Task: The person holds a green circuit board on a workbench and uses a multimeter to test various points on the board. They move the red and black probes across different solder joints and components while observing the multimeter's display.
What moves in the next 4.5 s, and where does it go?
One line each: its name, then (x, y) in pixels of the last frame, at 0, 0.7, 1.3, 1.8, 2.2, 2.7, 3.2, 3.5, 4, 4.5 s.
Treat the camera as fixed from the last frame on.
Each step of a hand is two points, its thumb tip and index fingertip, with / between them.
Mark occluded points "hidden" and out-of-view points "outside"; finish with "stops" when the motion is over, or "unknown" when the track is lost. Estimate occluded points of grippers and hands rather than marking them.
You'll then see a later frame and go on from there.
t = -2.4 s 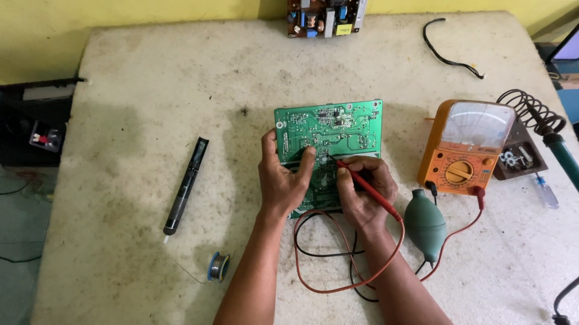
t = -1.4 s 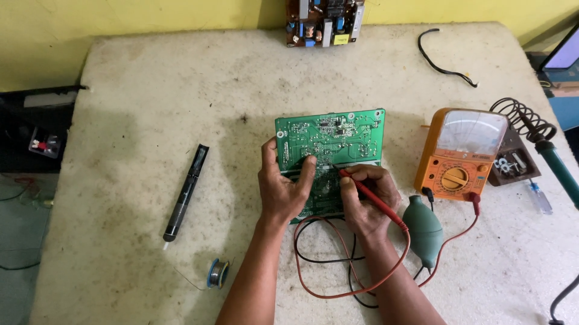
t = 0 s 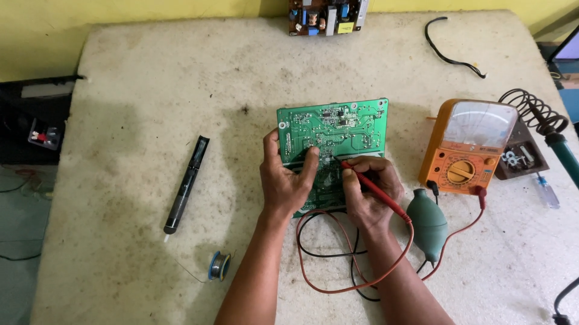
red multimeter probe: (375, 189) (374, 188) (372, 190) (370, 191) (370, 191) (368, 192) (368, 191) (373, 192) (389, 185) (386, 182)
left hand: (311, 150)/(289, 128) (312, 148)/(289, 127) (314, 150)/(290, 129) (313, 150)/(290, 129) (313, 150)/(290, 130) (312, 150)/(289, 128) (311, 149)/(287, 127) (313, 150)/(290, 129) (325, 153)/(290, 127) (324, 152)/(291, 128)
right hand: (346, 168)/(356, 168) (344, 168)/(355, 168) (342, 170)/(354, 170) (340, 172)/(352, 174) (340, 172)/(350, 174) (337, 173)/(347, 175) (338, 173)/(348, 175) (341, 172)/(353, 171) (362, 160)/(373, 164) (358, 158)/(369, 161)

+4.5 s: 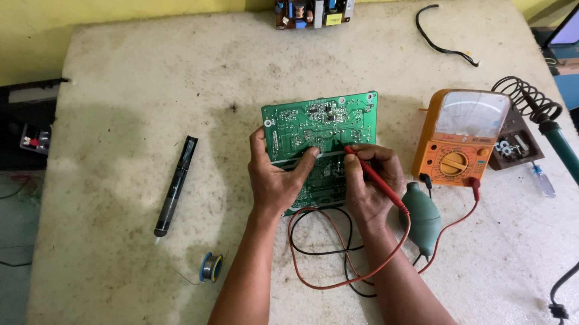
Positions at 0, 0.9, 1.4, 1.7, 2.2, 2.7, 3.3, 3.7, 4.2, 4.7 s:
red multimeter probe: (376, 178) (393, 176) (395, 179) (395, 179) (394, 178) (398, 174) (401, 173) (402, 173) stops
left hand: (311, 149)/(277, 125) (307, 150)/(277, 125) (307, 149)/(277, 127) (308, 149)/(279, 127) (308, 148)/(279, 126) (284, 148)/(281, 129) stops
right hand: (348, 154)/(359, 156) (370, 150)/(379, 154) (373, 153)/(382, 158) (372, 152)/(381, 157) (371, 153)/(380, 156) (372, 151)/(381, 154) (378, 151)/(386, 153) (379, 150)/(386, 153) (384, 151)/(390, 153) (383, 151)/(391, 153)

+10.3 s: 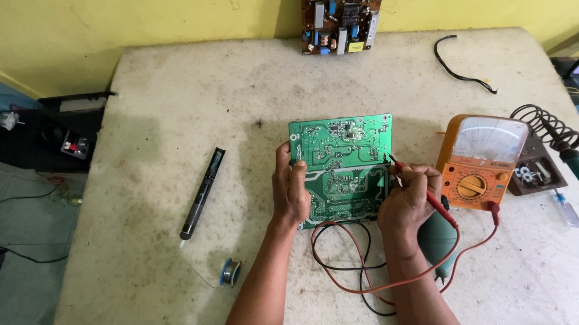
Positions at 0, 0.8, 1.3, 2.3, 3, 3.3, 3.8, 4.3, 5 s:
green circuit board: (341, 169) (341, 170) (343, 172) (344, 171) (332, 173) (337, 180) (337, 180) (337, 180) (334, 177)
red multimeter probe: (426, 193) (426, 194) (430, 197) (430, 197) (419, 182) (429, 182) (553, 279) (545, 301) (392, 177)
black multimeter probe: hidden hidden hidden hidden hidden hidden (399, 285) (385, 278) (255, 152)
left hand: (301, 165)/(306, 147) (300, 165)/(305, 146) (306, 169)/(305, 146) (295, 171)/(303, 148) (301, 165)/(296, 166) (339, 224)/(334, 202) outside/(384, 321) (393, 292)/(398, 292) (243, 158)/(244, 156)
right hand: (406, 171)/(416, 174) (406, 171)/(416, 174) (412, 175)/(422, 178) (412, 174)/(421, 177) (392, 164)/(402, 164) (403, 161)/(411, 159) (503, 234)/(538, 237) (490, 260)/(520, 260) (363, 163)/(370, 160)

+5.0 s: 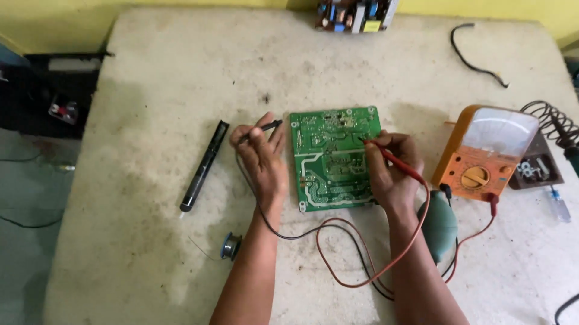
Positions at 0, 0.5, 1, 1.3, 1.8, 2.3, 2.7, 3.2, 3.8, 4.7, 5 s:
green circuit board: (337, 158) (349, 221) (350, 227) stops
red multimeter probe: (394, 160) (406, 236) (396, 243) (394, 243) (386, 307) (359, 306) (283, 223) (286, 224) (278, 221) (273, 212) (274, 213)
black multimeter probe: (263, 128) (287, 209) (280, 212) (277, 213) outside outside (392, 232) (391, 229) (385, 227) stops
left hand: (251, 133)/(251, 131) (279, 209)/(280, 206) (276, 212)/(272, 205) (288, 210)/(277, 206) (375, 302)/(382, 286) (333, 290)/(338, 276) (310, 214)/(301, 210) (312, 215)/(303, 211) (304, 213)/(296, 210) (300, 206)/(297, 204) (300, 206)/(297, 204)
right hand: (367, 145)/(375, 142) (376, 216)/(385, 212) (371, 222)/(380, 223) (369, 223)/(379, 222) (341, 290)/(355, 253) (382, 323)/(406, 308) (378, 224)/(379, 214) (373, 219)/(377, 214) (368, 217)/(372, 211) stops

